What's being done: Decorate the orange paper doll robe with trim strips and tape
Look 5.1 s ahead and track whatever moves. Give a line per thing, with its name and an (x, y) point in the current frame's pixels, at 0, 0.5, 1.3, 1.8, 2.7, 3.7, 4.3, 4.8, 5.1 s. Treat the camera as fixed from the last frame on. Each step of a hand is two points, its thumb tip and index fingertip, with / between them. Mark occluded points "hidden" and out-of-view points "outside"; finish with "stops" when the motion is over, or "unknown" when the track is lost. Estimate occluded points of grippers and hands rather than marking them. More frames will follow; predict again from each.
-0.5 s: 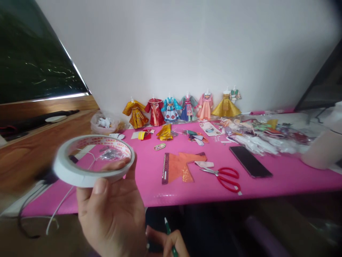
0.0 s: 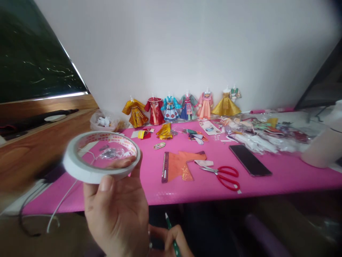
white tape roll: (102, 156) (99, 160) (193, 194) (199, 202) (192, 204) (194, 207) stops
green pen-shaped craft knife with white dots: hidden hidden (241, 214) (240, 219) (256, 212) (259, 225) stops
left hand: (108, 170)/(100, 153) (114, 171)/(104, 172) (202, 210)/(197, 208) (206, 216)/(202, 213) (198, 213)/(193, 211) (200, 221)/(196, 215) stops

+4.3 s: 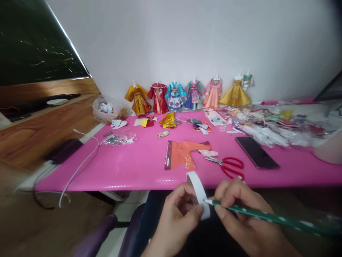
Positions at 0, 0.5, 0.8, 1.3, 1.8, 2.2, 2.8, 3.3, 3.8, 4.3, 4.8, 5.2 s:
green pen-shaped craft knife with white dots: (270, 217) (270, 217) (271, 217) (272, 216) (300, 220) (297, 214) (280, 216) stops
left hand: (205, 208)/(200, 204) (204, 208)/(199, 204) (204, 207)/(199, 203) (205, 208)/(200, 204) (205, 205)/(200, 202) (207, 206)/(202, 202) (205, 208)/(201, 204) (205, 210)/(202, 205) (206, 211)/(203, 207) (206, 212)/(203, 209) stops
right hand: (218, 202)/(227, 212) (218, 202)/(228, 212) (217, 204)/(227, 212) (217, 203)/(228, 210) (217, 203)/(225, 207) (221, 200)/(231, 206) (220, 201)/(228, 209) stops

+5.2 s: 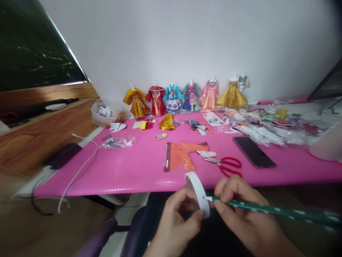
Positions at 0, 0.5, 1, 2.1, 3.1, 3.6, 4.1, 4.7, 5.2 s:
left hand: (204, 212)/(203, 209) (205, 213)/(203, 211) (205, 213)/(205, 211) (205, 216)/(204, 212) (206, 220)/(208, 215) (206, 222)/(208, 217) (206, 221)/(209, 216) (207, 223)/(211, 217) (206, 226)/(212, 219)
right hand: (218, 199)/(227, 207) (217, 197)/(226, 208) (219, 197)/(227, 205) (219, 195)/(228, 204) (220, 195)/(228, 205) stops

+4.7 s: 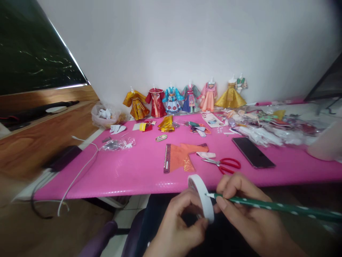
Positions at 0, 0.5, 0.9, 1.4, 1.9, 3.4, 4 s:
white tape roll: (201, 198) (201, 198) (201, 199) (193, 190) (194, 190) (199, 184) (196, 185)
green pen-shaped craft knife with white dots: (273, 206) (273, 205) (273, 204) (240, 211) (248, 212) (249, 212) (246, 211)
left hand: (207, 224)/(210, 218) (206, 226)/(211, 220) (207, 226)/(210, 220) (197, 205)/(193, 198) (204, 208)/(198, 199) (208, 205)/(202, 181) (203, 197)/(197, 177)
right hand: (221, 194)/(228, 205) (221, 194)/(229, 205) (220, 193)/(228, 204) (206, 200)/(208, 194) (203, 202)/(216, 192) (206, 197)/(224, 192) (206, 207)/(227, 200)

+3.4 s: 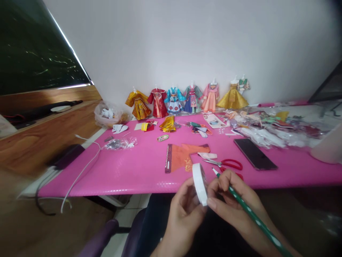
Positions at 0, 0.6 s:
left hand: (209, 205)/(203, 181) (204, 197)/(199, 177)
right hand: (208, 197)/(225, 192) (207, 206)/(229, 200)

